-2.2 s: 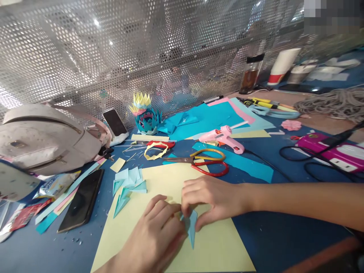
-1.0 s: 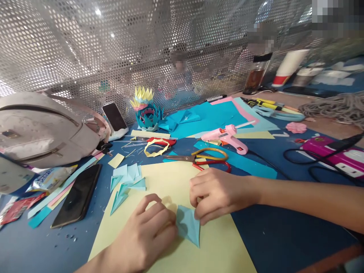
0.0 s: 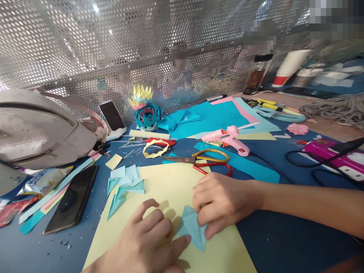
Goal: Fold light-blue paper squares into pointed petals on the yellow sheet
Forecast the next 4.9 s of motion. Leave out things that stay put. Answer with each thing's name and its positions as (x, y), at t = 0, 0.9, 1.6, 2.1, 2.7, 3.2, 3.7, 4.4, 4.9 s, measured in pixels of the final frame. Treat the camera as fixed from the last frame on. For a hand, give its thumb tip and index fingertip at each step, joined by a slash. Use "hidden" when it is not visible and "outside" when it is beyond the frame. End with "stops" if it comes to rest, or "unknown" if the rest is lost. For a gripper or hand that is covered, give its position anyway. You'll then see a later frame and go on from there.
light-blue folded paper petal: (193, 227) (192, 221) (191, 219) (192, 221) (194, 222) (195, 222) (193, 227) stops
left hand: (186, 266)/(190, 239) (193, 272)/(190, 233) (190, 247)/(196, 236) (187, 249)/(194, 237) (188, 251)/(192, 235) (189, 259)/(200, 237) (192, 262)/(202, 241) (188, 255)/(199, 238) (189, 259)/(200, 244)
right hand: (205, 245)/(203, 226) (204, 236)/(203, 223) (206, 234)/(201, 218) (204, 234)/(201, 217) (211, 239)/(210, 220) (204, 232)/(201, 221) (193, 224)/(196, 218) (190, 220)/(193, 214) (191, 221)/(192, 215)

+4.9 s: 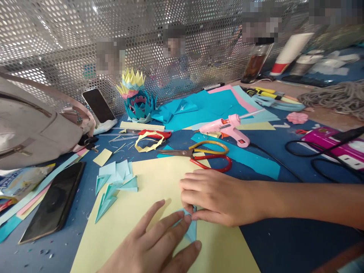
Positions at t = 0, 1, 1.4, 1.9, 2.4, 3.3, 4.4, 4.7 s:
left hand: (188, 260)/(199, 243) (187, 253)/(196, 240) (185, 258)/(196, 240) (188, 258)/(195, 241) outside/(197, 242) outside/(194, 241) outside/(190, 244) outside/(190, 242)
right hand: (189, 219)/(191, 213) (188, 213)/(191, 208) (225, 271)/(200, 238) (216, 220)/(194, 210) (202, 219)/(198, 218) (191, 210)/(189, 210) (190, 231)/(192, 229) (192, 229)/(192, 229)

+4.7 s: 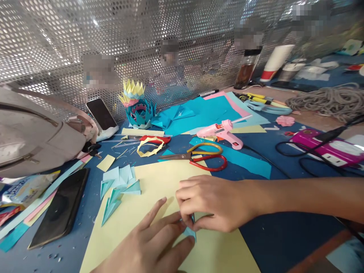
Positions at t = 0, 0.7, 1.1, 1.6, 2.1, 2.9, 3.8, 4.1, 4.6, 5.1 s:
light-blue folded paper petal: (190, 229) (189, 222) (188, 222) (188, 220) (189, 222) (191, 216) (191, 218) stops
left hand: outside/(191, 240) (190, 271)/(194, 239) (191, 269)/(193, 235) (182, 248)/(193, 238) (188, 268)/(191, 239) (194, 241)/(195, 230) (178, 238)/(184, 222) (179, 242)/(185, 222) (180, 243)/(186, 222) (182, 237)/(184, 223)
right hand: (193, 227)/(192, 227) (194, 228)/(187, 220) (187, 213)/(188, 212) (197, 217)/(193, 211) (190, 214)/(195, 206) (189, 209)/(188, 204) (187, 203)/(190, 207) (190, 198)/(200, 206) (193, 212)/(201, 210) (193, 211)/(194, 201)

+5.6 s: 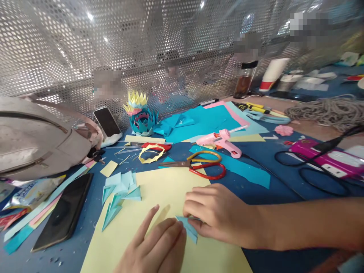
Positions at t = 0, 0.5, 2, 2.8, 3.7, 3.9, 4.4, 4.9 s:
light-blue folded paper petal: (189, 228) (190, 230) (190, 228) (187, 225) (181, 196) stops
left hand: (176, 246)/(186, 232) (178, 252)/(182, 232) outside/(189, 232) (181, 214)/(183, 205) (184, 205)/(179, 223) (184, 201)/(183, 226) (186, 202)/(191, 226) (185, 208)/(183, 239)
right hand: (189, 213)/(193, 217) (194, 212)/(201, 222) unknown

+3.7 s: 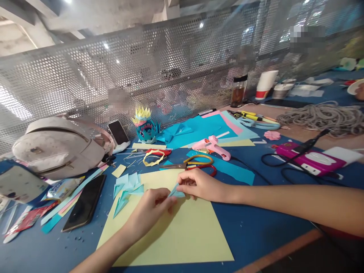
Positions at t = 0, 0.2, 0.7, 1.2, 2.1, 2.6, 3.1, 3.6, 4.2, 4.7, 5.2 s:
light-blue folded paper petal: (176, 192) (177, 192) (177, 191) (176, 190) (138, 214) stops
light-blue paper square: (122, 180) (122, 180) (122, 180) (122, 180) (122, 180) (122, 180) (123, 169) (176, 205) (174, 214) (176, 214) (184, 207)
left hand: (176, 196)/(173, 211) (176, 192)/(176, 214) (177, 191)/(183, 213) (174, 193)/(174, 220) (129, 202)/(127, 199) (126, 177)/(127, 171) (122, 162)/(121, 160) (171, 195)/(169, 194) (179, 231)/(178, 229) unknown
right hand: (175, 191)/(182, 193) (174, 189)/(184, 194) (176, 197)/(187, 204) (176, 197)/(185, 205) (176, 200)/(189, 218) (177, 202)/(190, 219) (178, 197)/(188, 216) (176, 196)/(175, 188) (177, 205)/(174, 200) (171, 212)/(176, 204) (174, 200)/(175, 201)

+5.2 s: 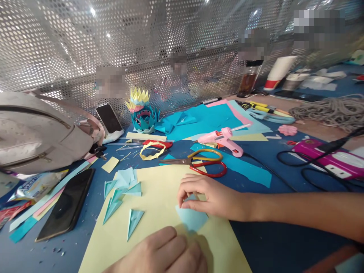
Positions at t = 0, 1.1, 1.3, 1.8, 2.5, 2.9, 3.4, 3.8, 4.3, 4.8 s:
light-blue paper square: (192, 215) (181, 210) (181, 212) (182, 216) (181, 218) (180, 217) (180, 218) (181, 221) (185, 218) (183, 218)
left hand: (198, 246)/(198, 249) (177, 230)/(181, 224) (179, 231)/(180, 223) (180, 235)/(180, 221) (179, 238)/(180, 224) (175, 232)/(173, 215) (174, 229)/(173, 215) (171, 232)/(177, 220) (183, 244)/(186, 230) (183, 248)/(186, 230)
right hand: (180, 206)/(182, 208) (192, 224)/(183, 222) (192, 223)/(179, 221) (189, 225)/(180, 221) (188, 224)/(180, 222) (190, 230)/(182, 225) (190, 230)/(184, 226) (189, 232)/(183, 226) (192, 235)/(185, 227) (192, 231)/(180, 222)

